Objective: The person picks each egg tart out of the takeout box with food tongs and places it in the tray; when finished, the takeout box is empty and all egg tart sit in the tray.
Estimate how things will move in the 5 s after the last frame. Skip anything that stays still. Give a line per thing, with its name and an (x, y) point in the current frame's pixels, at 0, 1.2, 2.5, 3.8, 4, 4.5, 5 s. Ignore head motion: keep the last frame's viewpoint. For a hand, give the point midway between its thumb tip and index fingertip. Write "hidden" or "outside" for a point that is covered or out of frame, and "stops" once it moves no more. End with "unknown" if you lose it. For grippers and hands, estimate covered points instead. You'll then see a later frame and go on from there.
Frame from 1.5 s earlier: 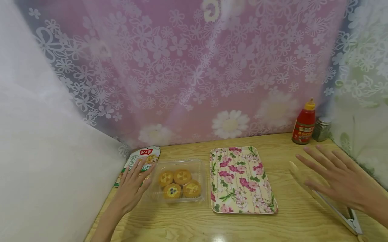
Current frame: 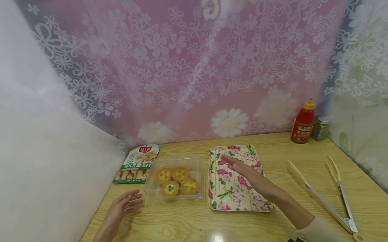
left hand: (140, 190) (151, 196) stops
right hand: (232, 159) (168, 190) (155, 201) (151, 199) (151, 199) (152, 198) (154, 195)

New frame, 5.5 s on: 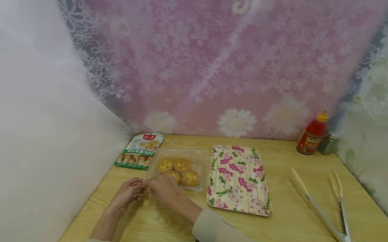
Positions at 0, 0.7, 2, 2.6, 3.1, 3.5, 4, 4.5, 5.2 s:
clear plastic takeout box with hinged lid: (178, 169) (178, 168) (178, 166) (180, 165) (181, 164) (180, 163) (181, 161) (181, 162) (181, 166)
right hand: (153, 184) (153, 186) (175, 158) (190, 143) (200, 135) (209, 127) (212, 132) (212, 138) (212, 143)

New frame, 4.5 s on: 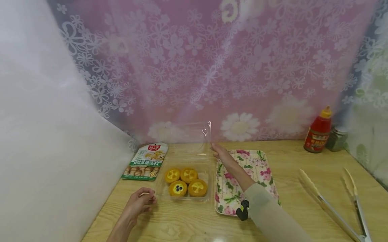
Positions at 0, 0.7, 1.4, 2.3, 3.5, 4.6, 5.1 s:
left hand: (159, 192) (159, 192) (159, 191) (160, 191) (158, 187) (161, 183) (162, 183)
right hand: (216, 143) (216, 149) (220, 149) (255, 152) unknown

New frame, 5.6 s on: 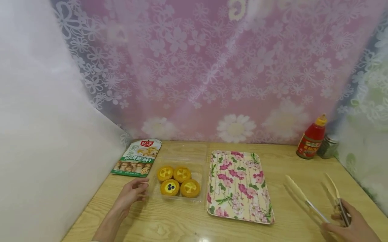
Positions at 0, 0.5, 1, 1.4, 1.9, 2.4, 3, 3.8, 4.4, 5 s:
metal food tongs with cream tips: (325, 205) (305, 198) (280, 192) (260, 189) (234, 186) (216, 183) (206, 179) (199, 179) stops
right hand: (336, 209) (314, 201) (287, 191) (263, 188) (236, 182) (217, 180) (208, 177) (203, 185) (202, 179) (204, 177)

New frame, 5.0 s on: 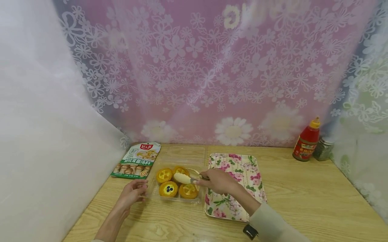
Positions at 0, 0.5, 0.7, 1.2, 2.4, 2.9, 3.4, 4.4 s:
metal food tongs with cream tips: (198, 178) (203, 174) (208, 170) (224, 160) (242, 170) (240, 170) (238, 165) (220, 173)
egg tart with yellow fruit pieces: (181, 173) (183, 165) (186, 161) (203, 150) (227, 161) stops
right hand: (202, 177) (208, 173) (213, 169) (230, 160) (245, 173) (243, 171) (243, 166) (225, 173)

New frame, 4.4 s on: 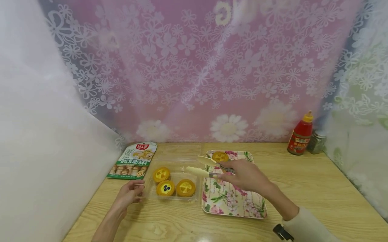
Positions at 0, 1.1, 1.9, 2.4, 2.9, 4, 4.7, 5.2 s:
metal food tongs with cream tips: (216, 170) (202, 182) (201, 179) (200, 179) (199, 179) (215, 164) (247, 161) (258, 165)
egg tart with yellow fruit pieces: (186, 188) (186, 188) (185, 181) (186, 181) (186, 181) (197, 157) (230, 152) (243, 158)
right hand: (221, 170) (205, 184) (204, 182) (206, 185) (204, 185) (218, 165) (249, 160) (261, 165)

